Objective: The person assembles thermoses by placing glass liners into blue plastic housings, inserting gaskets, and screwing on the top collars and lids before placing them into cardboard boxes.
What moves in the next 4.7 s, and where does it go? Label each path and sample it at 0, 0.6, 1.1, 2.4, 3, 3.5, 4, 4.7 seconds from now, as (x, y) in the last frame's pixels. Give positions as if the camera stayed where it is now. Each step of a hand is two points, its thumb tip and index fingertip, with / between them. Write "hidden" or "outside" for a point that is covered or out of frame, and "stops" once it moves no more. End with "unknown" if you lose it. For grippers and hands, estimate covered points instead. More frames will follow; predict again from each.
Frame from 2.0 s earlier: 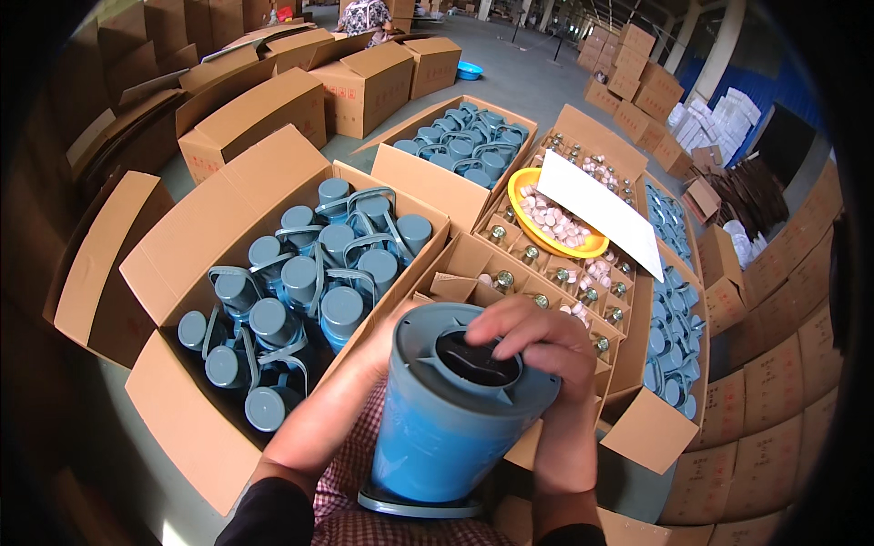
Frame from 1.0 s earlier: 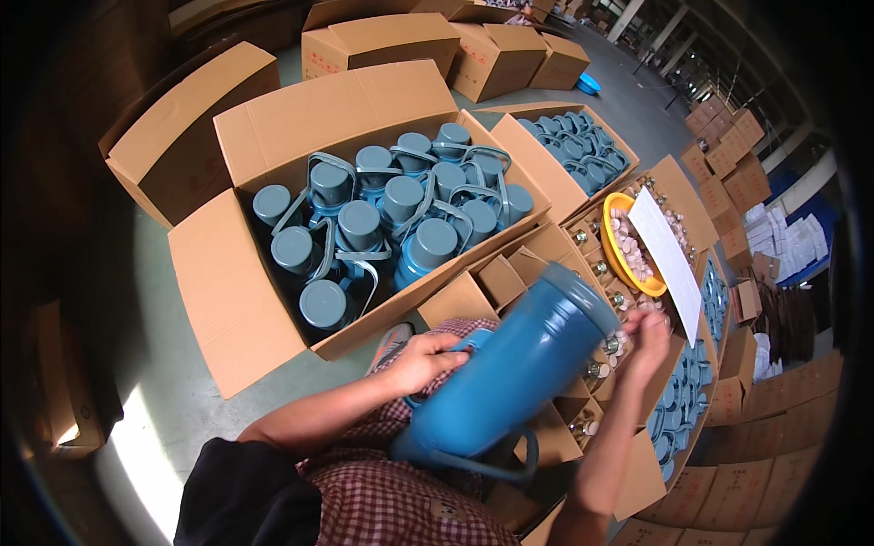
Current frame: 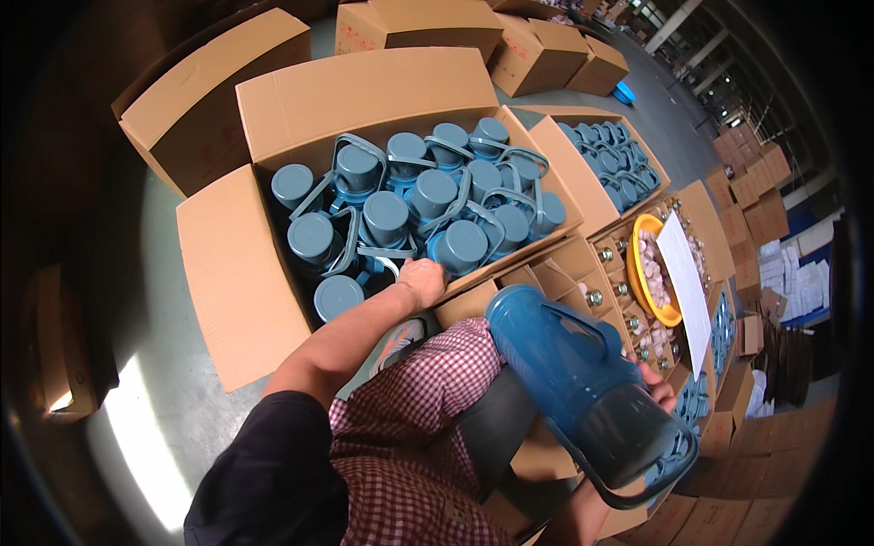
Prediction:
blue thermos with grey cup lid: (580, 382) (514, 293) (467, 265) (409, 289) (404, 289) (402, 290) (406, 290) (412, 251)
left hand: (442, 279)/(435, 280) (375, 254)/(388, 218) (361, 262)/(377, 219) (358, 261)/(360, 244) (370, 269)/(377, 243) (373, 266)/(349, 232) (367, 284)/(354, 263) (386, 274)/(361, 253)
right hand: (673, 398)/(639, 401) (634, 229)/(593, 250) (480, 175)/(477, 184) (429, 244)/(425, 234) (419, 295)/(423, 254) (412, 292)/(421, 246) (416, 292)/(428, 248) (415, 213)/(430, 181)

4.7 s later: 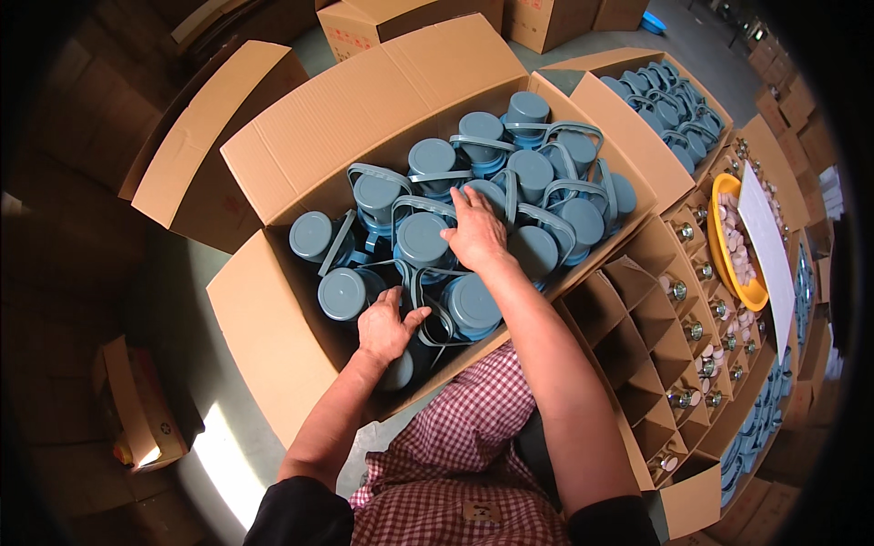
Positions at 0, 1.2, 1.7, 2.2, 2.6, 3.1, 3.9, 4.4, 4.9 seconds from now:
blue thermos with grey cup lid: (486, 203) (456, 208) (488, 179) (631, 388) (574, 435) (573, 412) (597, 364) (610, 346) (628, 356)
grey screw-on base cap with black centre: hidden hidden hidden (753, 306) (640, 351) (637, 350) (667, 279) (668, 270) (679, 276)
silvered glass liner: hidden (671, 291) (671, 291) (671, 291) (671, 291) (671, 291) (662, 281) (666, 287) (660, 272)
left hand: (427, 310)/(398, 288) (516, 210)/(487, 200) (479, 131)/(454, 135) (459, 522)/(490, 520) (550, 501)/(572, 486) (627, 364)/(682, 289) (649, 322)/(674, 268) (652, 300)/(677, 261) (669, 288)/(683, 267)
right hand: (447, 234)/(457, 192) (483, 313)/(483, 310) (525, 270)/(522, 261) (737, 311)/(712, 272) (654, 356)/(649, 359) (679, 366)/(663, 305) (653, 287)/(650, 273) (666, 285)/(675, 284) (652, 276)/(663, 273)

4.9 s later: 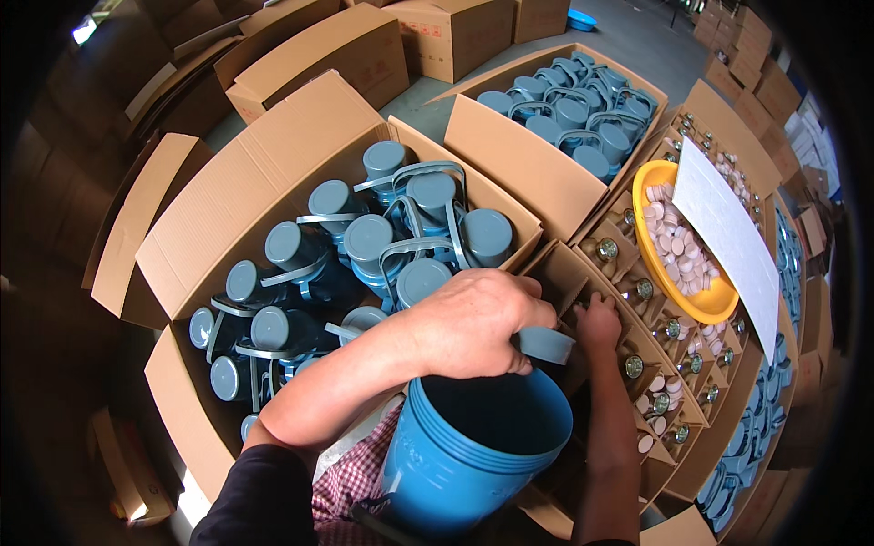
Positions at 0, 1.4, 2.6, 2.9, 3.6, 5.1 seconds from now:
blue thermos with grey cup lid: (467, 450) outside outside outside outside outside
grey screw-on base cap with black centre: (538, 344) (224, 484) (321, 522) outside outside outside
silvered glass liner: (587, 303) (556, 519) outside hidden hidden hidden
left hand: (522, 363)/(544, 330) (289, 496)/(352, 502) (196, 504)/(266, 442) outside outside outside
right hand: (578, 309)/(593, 302) (712, 536)/(745, 327) outside outside/(526, 505) outside (630, 541)/(567, 445)

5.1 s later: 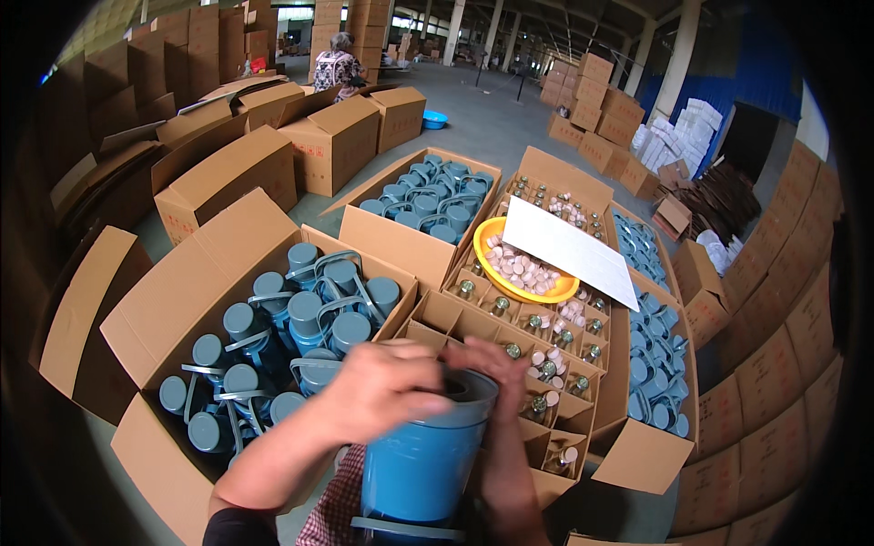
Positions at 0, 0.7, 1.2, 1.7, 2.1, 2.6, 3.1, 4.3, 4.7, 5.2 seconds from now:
blue thermos with grey cup lid: (421, 457) (405, 457) (404, 448) (403, 448) (397, 440) (425, 474) (370, 453) (235, 339) (246, 343) (272, 348)
grey screw-on base cap with black centre: (448, 393) (427, 393) (412, 387) (400, 383) (421, 395) (454, 380) (345, 350) hidden hidden hidden
left hand: (442, 409)/(437, 394) (466, 408)/(448, 397) (455, 417)/(444, 401) (469, 409)/(448, 401) (396, 402)/(403, 392) (386, 436)/(399, 435) (349, 482)/(344, 466) (274, 385)/(293, 383) (288, 382)/(305, 379) (266, 390)/(267, 381)
right hand: (523, 361)/(456, 337) (468, 327)/(452, 349) (448, 331)/(430, 342) (450, 322)/(435, 341) (472, 330)/(453, 343) (524, 420)/(503, 395) outside (237, 304)/(247, 284) (253, 320)/(257, 301) (284, 323)/(292, 326)

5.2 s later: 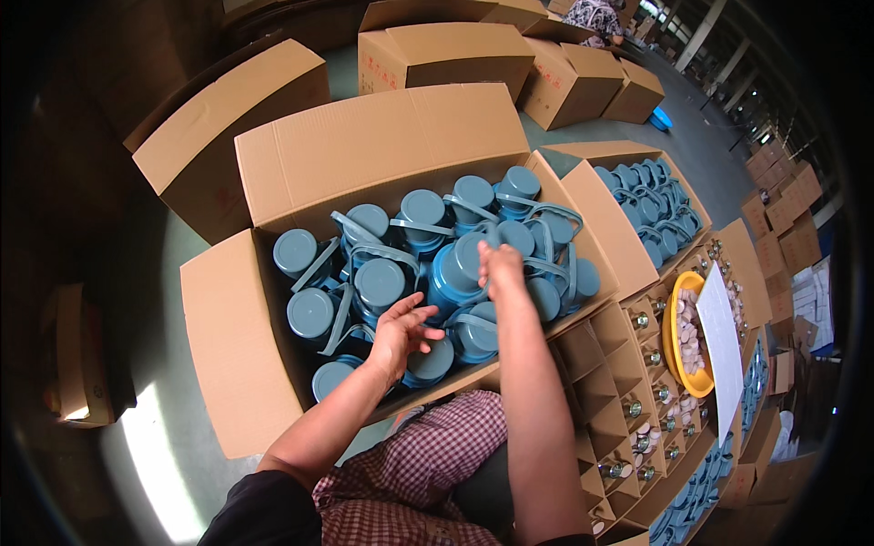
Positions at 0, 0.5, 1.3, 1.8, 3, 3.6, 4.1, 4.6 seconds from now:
blue thermos with grey cup lid: (478, 332) (478, 332) (578, 340) (505, 387) (616, 542) (637, 492) (636, 481) (639, 478)
grey screw-on base cap with black centre: hidden hidden (452, 334) (526, 213) (624, 463) (651, 412) (647, 411) (652, 397)
left hand: (420, 310)/(420, 294) (422, 340)/(430, 326) (467, 378)/(480, 370) (489, 318)/(503, 324) (600, 451)/(624, 376) (642, 426)/(652, 392) (642, 420)/(648, 391) (646, 398)/(651, 384)
right hand: (475, 244)/(481, 252) (455, 268)/(464, 254) (689, 315)/(691, 296) (505, 520)/(495, 517) (677, 464)/(649, 454) (613, 468)/(618, 458) (603, 458)/(614, 459) (594, 451)/(608, 449)

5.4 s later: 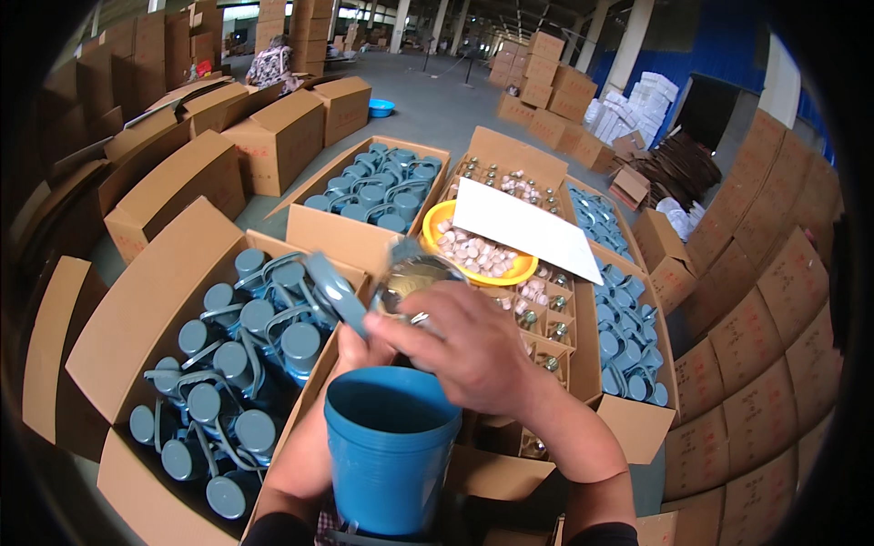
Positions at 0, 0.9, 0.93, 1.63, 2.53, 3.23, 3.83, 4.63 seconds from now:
blue thermos with grey cup lid: (391, 453) (366, 485) (364, 486) (367, 486) (348, 482) (353, 472) (379, 503) (376, 490)
grey screw-on base cap with black centre: (337, 295) (291, 290) (290, 291) (386, 415) (362, 400) (354, 399) (421, 435) (389, 386)
silvered glass liner: (417, 289) (361, 439) (359, 439) hidden hidden hidden hidden hidden
left hand: (370, 315)/(411, 304) (242, 287)/(249, 271) (242, 292)/(245, 274) (366, 481)/(379, 414) (376, 440)/(357, 405) (320, 414)/(339, 406) (360, 388)/(396, 386) (339, 472)/(342, 451)
right hand: (428, 348)/(387, 318) (393, 430)/(376, 412) (386, 422)/(373, 405) (477, 414)/(445, 393) (422, 354)/(400, 386) (451, 368)/(378, 377) (482, 413)/(452, 430) (500, 364)/(488, 361)

